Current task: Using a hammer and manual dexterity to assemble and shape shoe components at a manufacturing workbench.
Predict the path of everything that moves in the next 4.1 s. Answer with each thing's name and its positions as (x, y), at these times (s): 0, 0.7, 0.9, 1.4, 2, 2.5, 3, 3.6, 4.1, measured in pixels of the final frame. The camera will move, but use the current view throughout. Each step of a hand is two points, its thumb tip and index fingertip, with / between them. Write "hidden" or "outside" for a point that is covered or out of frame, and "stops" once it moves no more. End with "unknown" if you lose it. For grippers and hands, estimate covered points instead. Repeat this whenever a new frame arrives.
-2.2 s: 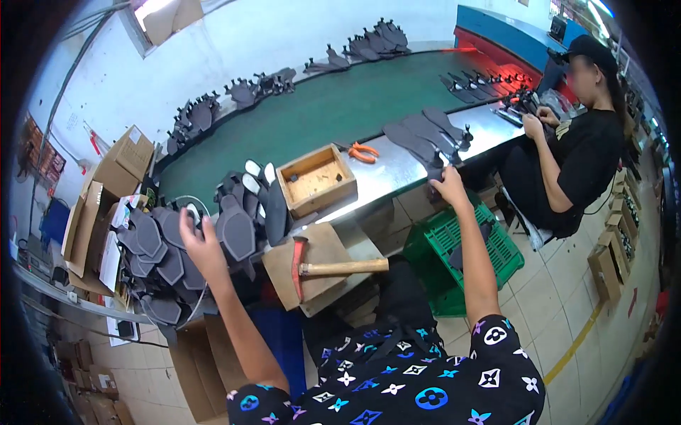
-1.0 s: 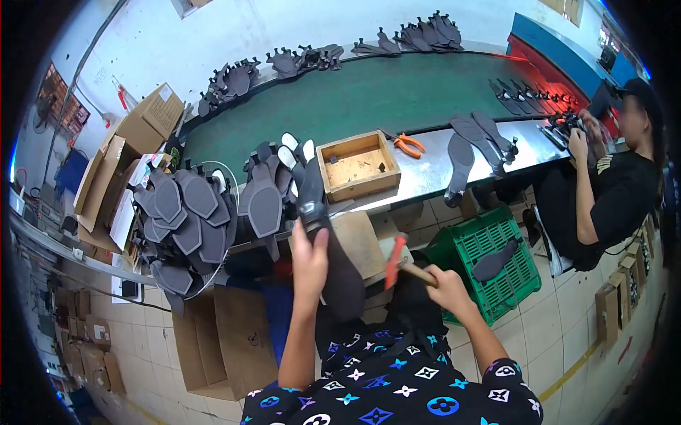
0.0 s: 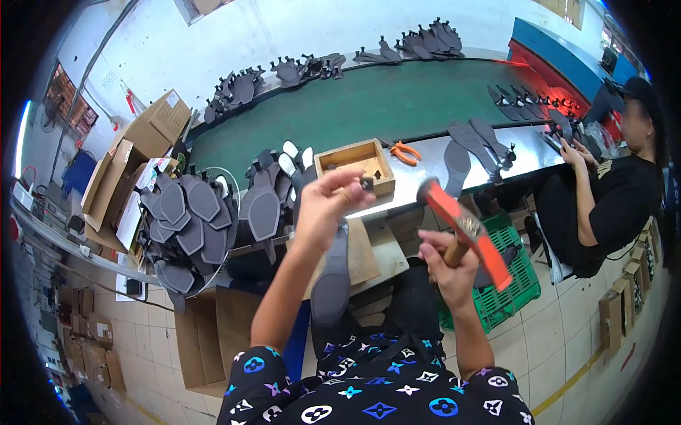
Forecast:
red-headed hammer with wooden handle: (460, 242) (408, 246) (409, 242) (358, 200) (338, 210) (329, 224) (341, 229) (336, 242) (333, 265)
dark grey heeled shoe sole: (333, 278) (333, 278) (333, 278) (337, 276) (356, 283) (354, 283) (353, 283) (351, 283) (365, 352)
small black heel tip: (366, 184) (362, 265) (363, 262) (338, 223) (328, 227) (333, 230) (335, 232) (345, 265) (358, 304)
left hand: (358, 180)/(359, 170) (351, 273)/(356, 261) (358, 273)/(356, 261) (341, 230)/(337, 215) (334, 238)/(331, 229) (336, 238)/(332, 227) (334, 240)/(334, 230) (333, 250)/(327, 228) (358, 326)/(364, 324)
right hand: (423, 247)/(423, 233) (365, 280)/(362, 257) (368, 272)/(366, 256) (347, 226)/(344, 220) (335, 229)/(331, 223) (340, 230)/(341, 215) (353, 257)/(351, 228) (357, 261)/(349, 243) (353, 274)/(337, 257)

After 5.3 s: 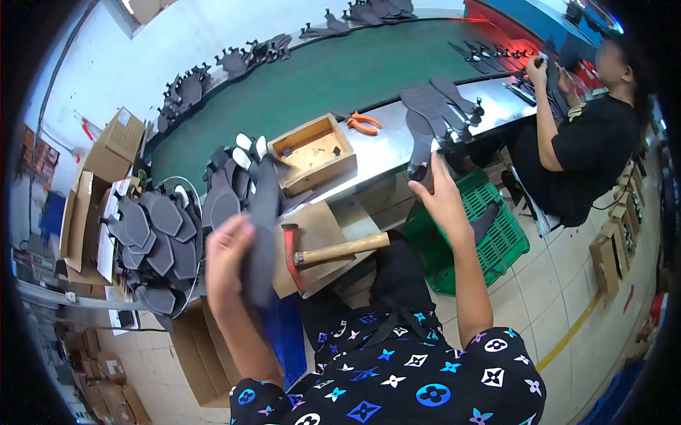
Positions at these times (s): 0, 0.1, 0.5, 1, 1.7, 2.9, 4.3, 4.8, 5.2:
red-headed hammer with wooden handle: (325, 253) (325, 253) (325, 253) (384, 259) (441, 259) (385, 231) (284, 222) (311, 221) (321, 226)
dark grey heeled shoe sole: (263, 228) (222, 205) stops
dark grey heeled shoe sole: (420, 138) (422, 136) (365, 158) (303, 274) (319, 266) (319, 266) (332, 270) stops
small black heel tip: hidden hidden hidden hidden hidden (337, 282) hidden (295, 223) (298, 219)
left hand: (252, 228)/(256, 218) (212, 197)/(208, 188) (323, 229)/(264, 176) (268, 242)/(246, 224) (342, 151)/(337, 147) (330, 288)/(318, 265) (298, 231)/(287, 223) (297, 231)/(293, 221) (309, 240)/(272, 208)
right hand: (414, 181)/(433, 153) (417, 168)/(431, 150) (374, 143)/(365, 137) (408, 267)/(403, 256) (424, 277)/(422, 285) (341, 286)/(335, 273) (297, 228)/(291, 220) (326, 249)/(320, 225) (327, 250)/(319, 227)

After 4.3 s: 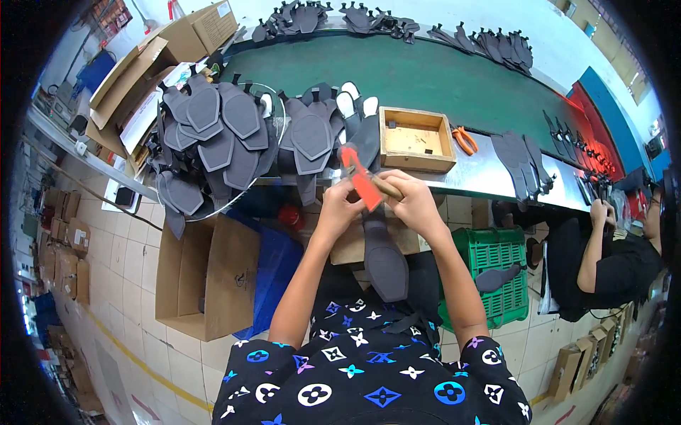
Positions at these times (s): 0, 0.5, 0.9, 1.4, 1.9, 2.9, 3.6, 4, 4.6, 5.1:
red-headed hammer with wooden handle: (372, 184) (415, 196) (431, 206) (435, 192) (384, 221) (389, 230) (389, 230) (385, 226) (499, 298) (498, 261)
dark grey heeled shoe sole: (381, 250) (382, 251) (385, 249) (384, 247) (382, 321) (418, 283) (310, 130) stops
dark grey heeled shoe sole: (511, 161) (511, 161) (511, 161) (511, 161) (511, 161) (511, 161) (498, 157) (353, 209) (412, 248) (412, 248)
small black heel tip: hidden (374, 189) (378, 188) (377, 190) (386, 264) hidden hidden hidden hidden hidden
left hand: (374, 199)/(366, 186) (373, 198)/(372, 187) (377, 211)/(359, 165) (375, 206)/(370, 187) (386, 286)/(380, 285) (412, 294)/(418, 270) (348, 186)/(333, 155) (323, 195)/(303, 176) (416, 153)/(423, 139) (443, 144)/(444, 137)
right hand: (381, 195)/(380, 185) (415, 228)/(419, 204) (425, 229)/(429, 206) (438, 221)/(438, 200) (401, 234)/(392, 214) (503, 242)/(490, 240) (498, 155)/(491, 153) (384, 241)/(424, 188) (482, 292)/(475, 294) (483, 257)/(469, 261)

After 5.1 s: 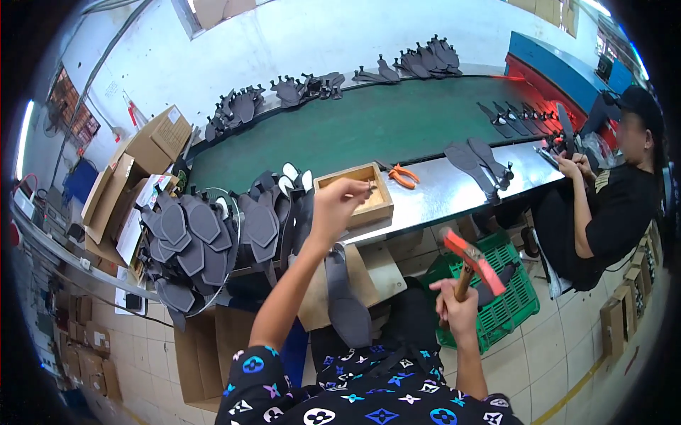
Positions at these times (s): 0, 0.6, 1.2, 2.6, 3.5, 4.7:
red-headed hammer with wooden handle: (466, 276) (430, 248) (343, 226) (342, 266) (344, 261) (345, 291)
dark grey heeled shoe sole: (345, 300) (345, 300) (353, 303) (357, 306) (357, 305) (344, 383)
small black heel tip: (371, 186) (368, 279) (330, 251) (332, 255) (330, 263) (370, 351)
left hand: (365, 194)/(364, 188) (346, 282)/(347, 274) (333, 260)/(326, 251) (339, 265)/(335, 250) (334, 271)/(327, 256) (374, 362)/(392, 375)
right hand: (444, 281)/(433, 289) (373, 286)/(370, 275) (338, 253)/(336, 248) (355, 293)/(352, 265) (359, 288)/(353, 262) (379, 342)/(360, 360)

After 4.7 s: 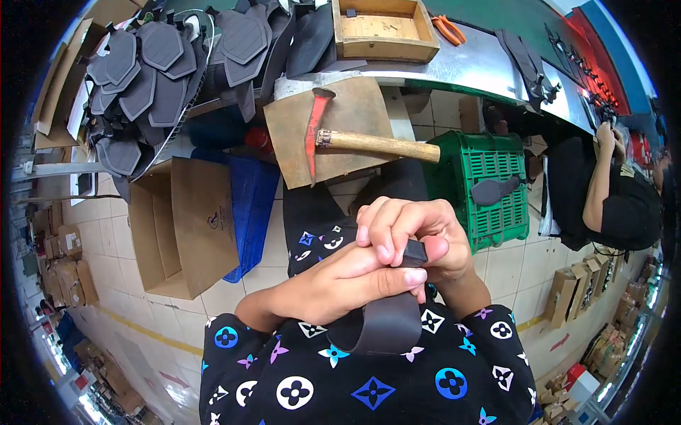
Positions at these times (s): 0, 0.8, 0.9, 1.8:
red-headed hammer with wooden handle: (356, 141) (356, 141) (356, 141) (365, 156)
dark grey heeled shoe sole: (385, 317) (277, 5) stops
dark grey heeled shoe sole: (519, 62) (519, 62) (526, 63) (304, 170)
left hand: (417, 272)/(426, 289) (225, 49)/(197, 43) (246, 59)/(219, 48) (255, 129)/(250, 101)
right hand: (456, 249)/(395, 265) (542, 119)/(548, 117) (543, 98)/(557, 99) (396, 174)/(402, 158)

